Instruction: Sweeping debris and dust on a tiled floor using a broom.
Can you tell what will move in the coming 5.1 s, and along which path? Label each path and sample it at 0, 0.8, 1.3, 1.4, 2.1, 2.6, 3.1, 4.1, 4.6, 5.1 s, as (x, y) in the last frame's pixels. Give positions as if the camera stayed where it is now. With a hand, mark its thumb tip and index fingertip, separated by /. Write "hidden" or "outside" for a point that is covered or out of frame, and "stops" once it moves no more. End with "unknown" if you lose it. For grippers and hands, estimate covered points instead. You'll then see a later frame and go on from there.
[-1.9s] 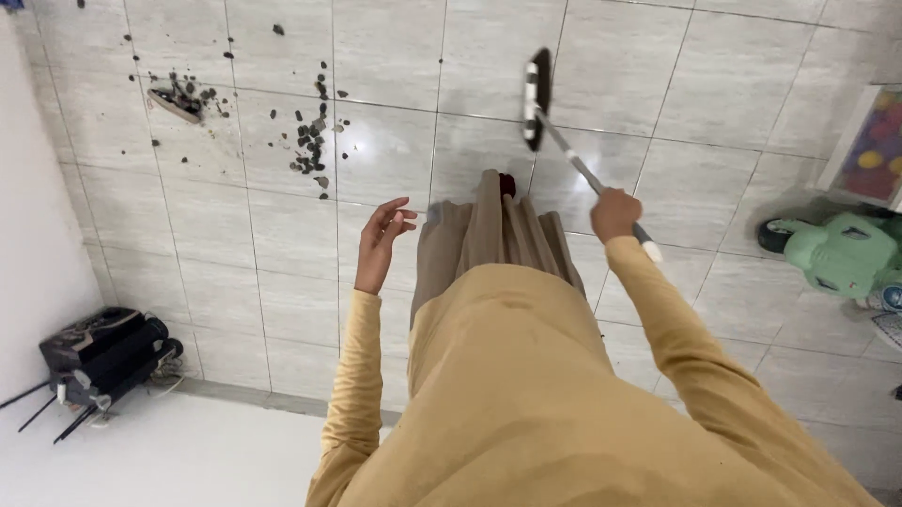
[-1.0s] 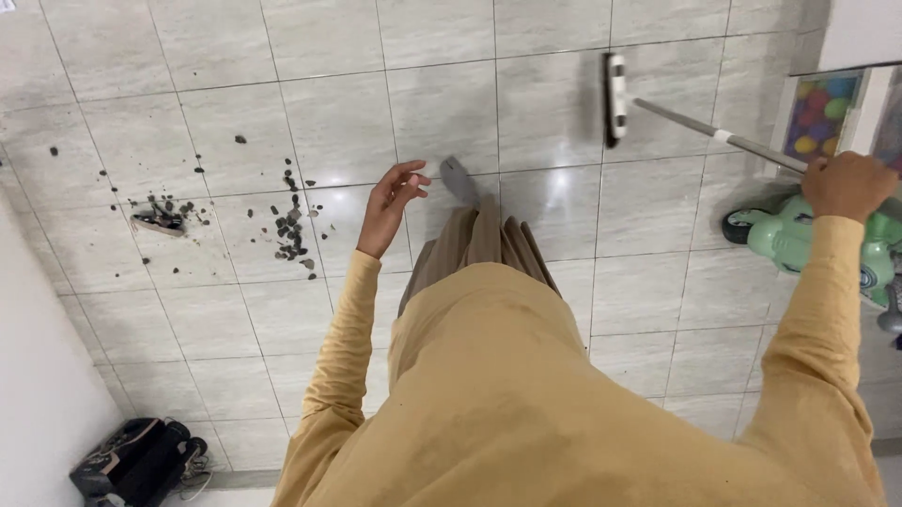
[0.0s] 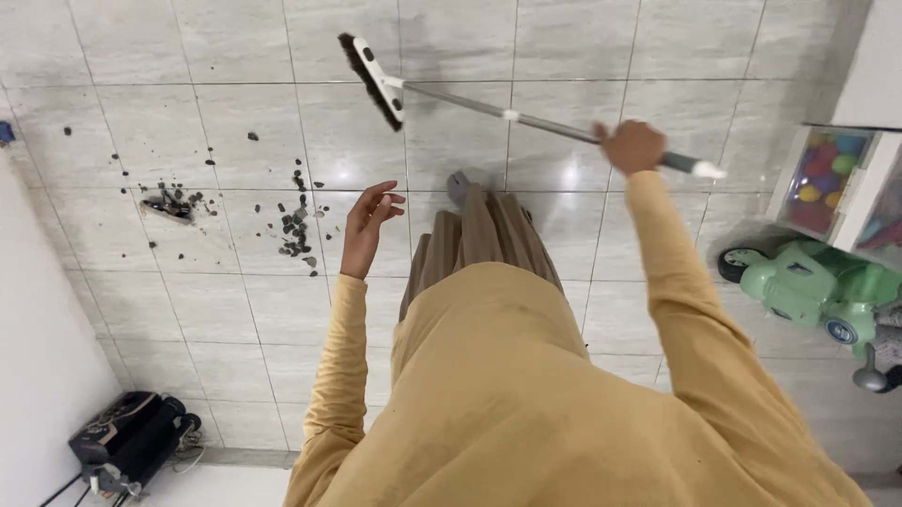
broom with grey handle: (509, 115) (844, 22) (575, 42) (521, 57) outside outside outside outside outside (238, 23)
left hand: (388, 196)/(396, 182) (572, 95)/(570, 85) (557, 112)/(553, 98) (539, 132)/(534, 117) (486, 86)/(486, 72) (311, 82)/(315, 69) (213, 148)/(219, 138) (201, 72)/(208, 76) (267, 86)/(274, 89) (275, 61)/(278, 71)
right hand: (598, 127)/(626, 153) (869, 75)/(876, 79) (636, 72)/(637, 68) (588, 74)/(591, 73) outside outside outside outside outside outside

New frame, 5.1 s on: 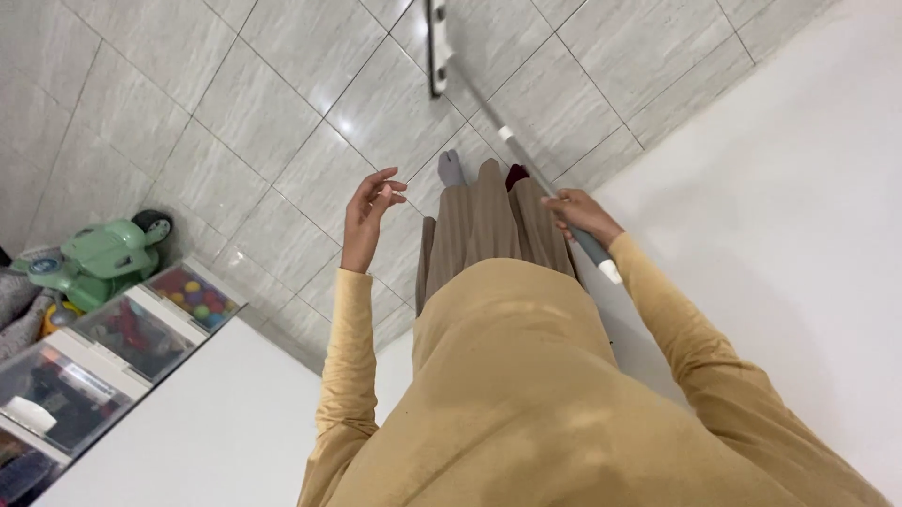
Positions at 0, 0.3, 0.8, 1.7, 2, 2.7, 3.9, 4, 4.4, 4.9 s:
broom with grey handle: (505, 132) (473, 201) (628, 61) (449, 78) outside (297, 73) outside outside outside outside
left hand: (390, 187)/(397, 171) (371, 232)/(376, 214) (373, 246)/(377, 228) (262, 230)/(270, 213) (228, 207)/(239, 192) (191, 104)/(202, 90) outside outside outside outside
right hand: (539, 201)/(547, 208) (513, 220)/(518, 221) (645, 131)/(654, 102) (497, 102)/(497, 88) (554, 29)/(565, 8) (351, 86)/(350, 71) outside outside outside outside

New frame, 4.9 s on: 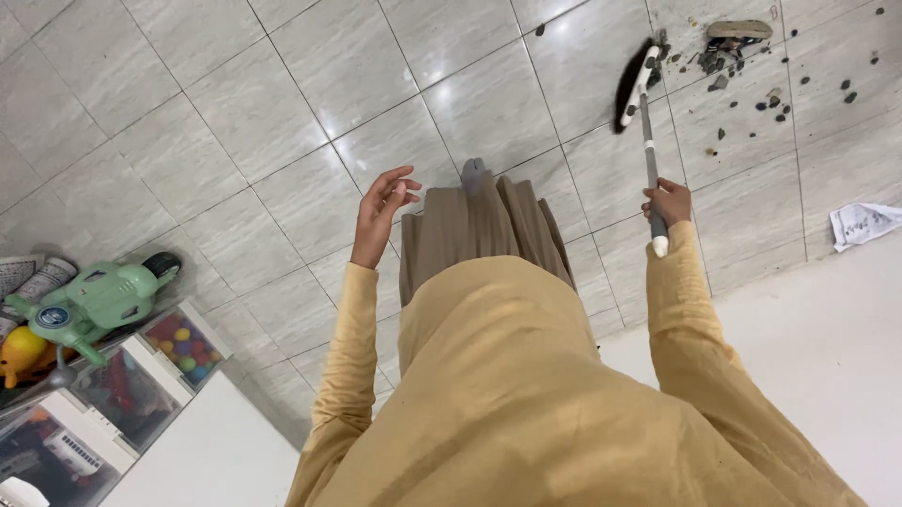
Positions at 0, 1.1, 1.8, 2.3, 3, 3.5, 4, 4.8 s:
broom with grey handle: (648, 144) (584, 41) outside outside outside outside outside outside
pile of dark pebbles and debris: (674, 59) (704, 66) stops
left hand: (403, 185)/(413, 171) (433, 148)/(439, 136) outside outside outside outside outside outside
right hand: (642, 195)/(652, 181) (612, 92)/(608, 80) (653, 70)/(647, 40) outside outside outside outside outside

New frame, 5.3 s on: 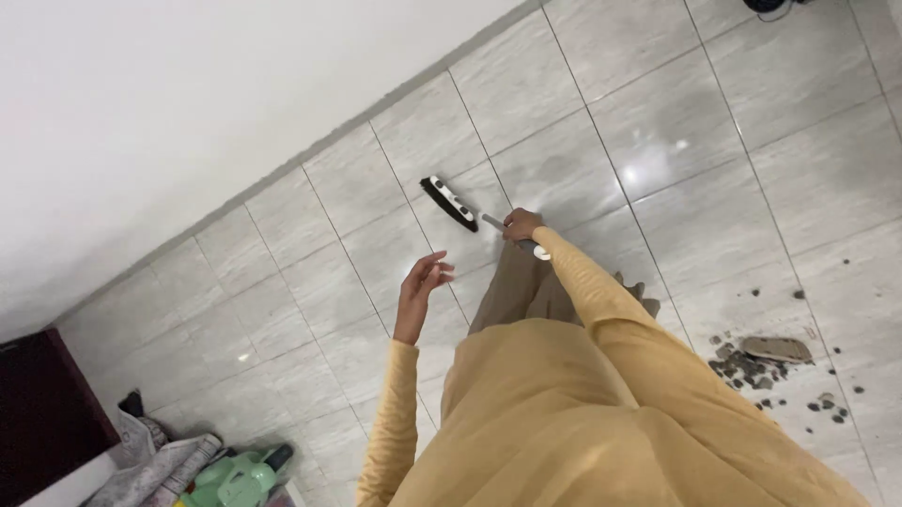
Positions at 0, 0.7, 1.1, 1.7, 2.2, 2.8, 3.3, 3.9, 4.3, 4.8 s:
broom with grey handle: (482, 217) (618, 87) (737, 249) (724, 172) (875, 199) outside outside outside outside outside
left hand: (438, 266)/(446, 253) (440, 160)/(452, 156) (533, 145)/(544, 144) (714, 172)/(718, 171) (875, 148)/(863, 148) outside outside outside outside outside
right hand: (504, 236)/(505, 225) (625, 140)/(624, 135) (725, 293)/(717, 289) (700, 235)/(706, 228) (848, 256)/(835, 251) outside outside outside outside outside

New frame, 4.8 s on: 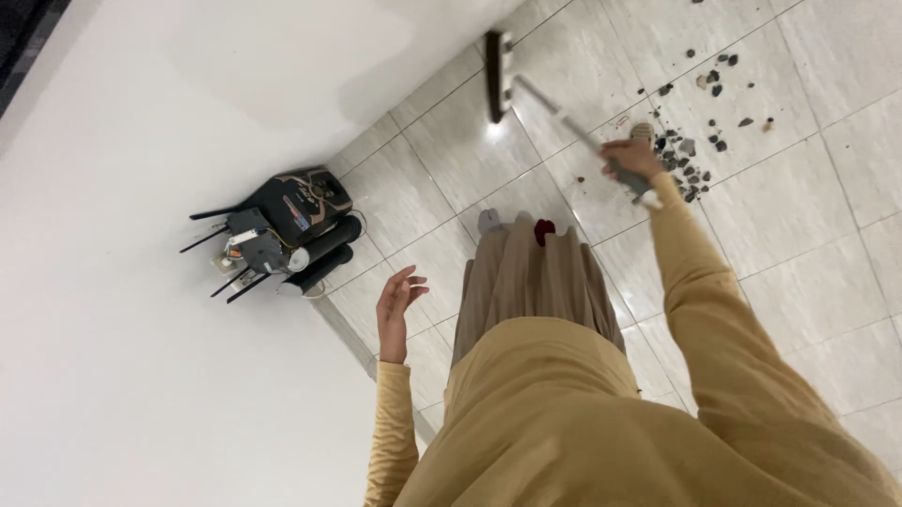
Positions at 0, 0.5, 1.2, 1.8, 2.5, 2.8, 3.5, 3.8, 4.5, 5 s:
broom with grey handle: (560, 115) (615, 96) (704, 113) (617, 249) (745, 122) (729, 234) (637, 317) (704, 239) (806, 60) (752, 296)
pile of dark pebbles and debris: (681, 163) (681, 163) (681, 163) (681, 163) (681, 163) (681, 163) (681, 163) (701, 170) outside outside
left hand: (405, 282)/(415, 269) (425, 284)/(434, 270) (439, 290)/(446, 275) (490, 265)/(497, 251) (487, 242)/(496, 230) (515, 169)/(525, 163) (654, 122)/(660, 124) (696, 48)/(695, 52) (721, 1)/(714, 10) outside
right hand: (602, 151)/(595, 148) (623, 172)/(630, 156) (710, 166)/(713, 170) (657, 302)/(654, 288) (724, 187)/(739, 179) (730, 323)/(726, 337) (602, 348)/(604, 347) (662, 280)/(663, 278) (765, 127)/(761, 123) (714, 349)/(711, 351)

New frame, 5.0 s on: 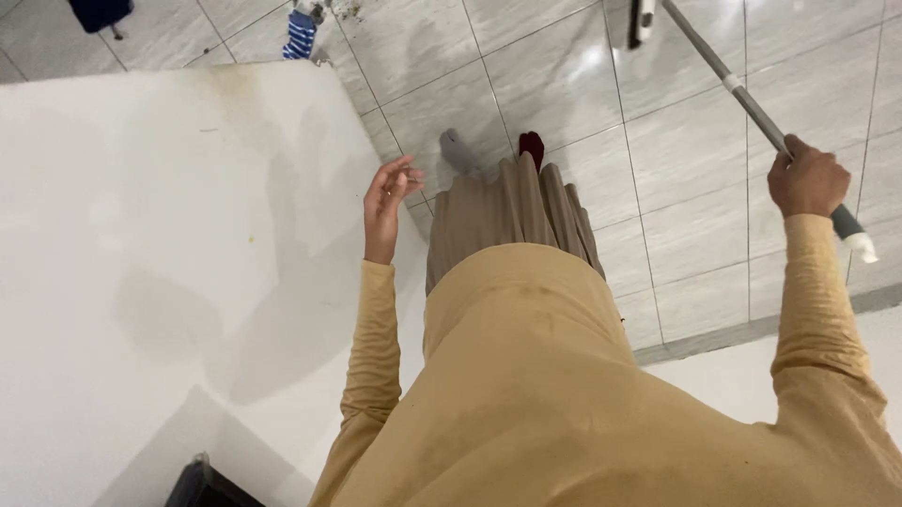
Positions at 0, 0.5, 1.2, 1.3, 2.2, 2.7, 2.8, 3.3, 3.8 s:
broom with grey handle: (731, 82) (562, 135) outside outside outside outside outside outside outside
pile of dark pebbles and debris: (327, 8) (327, 8) outside outside outside outside outside outside outside
left hand: (402, 176)/(409, 159) (343, 150)/(355, 132) (282, 203)/(289, 186) (287, 206)/(295, 191) outside (288, 6)/outside (274, 22)/(284, 7) (147, 28)/(162, 14) outside
right hand: (777, 153)/(780, 151) (596, 190)/(598, 180) (379, 32)/(379, 21) (362, 11)/outside outside outside outside outside outside

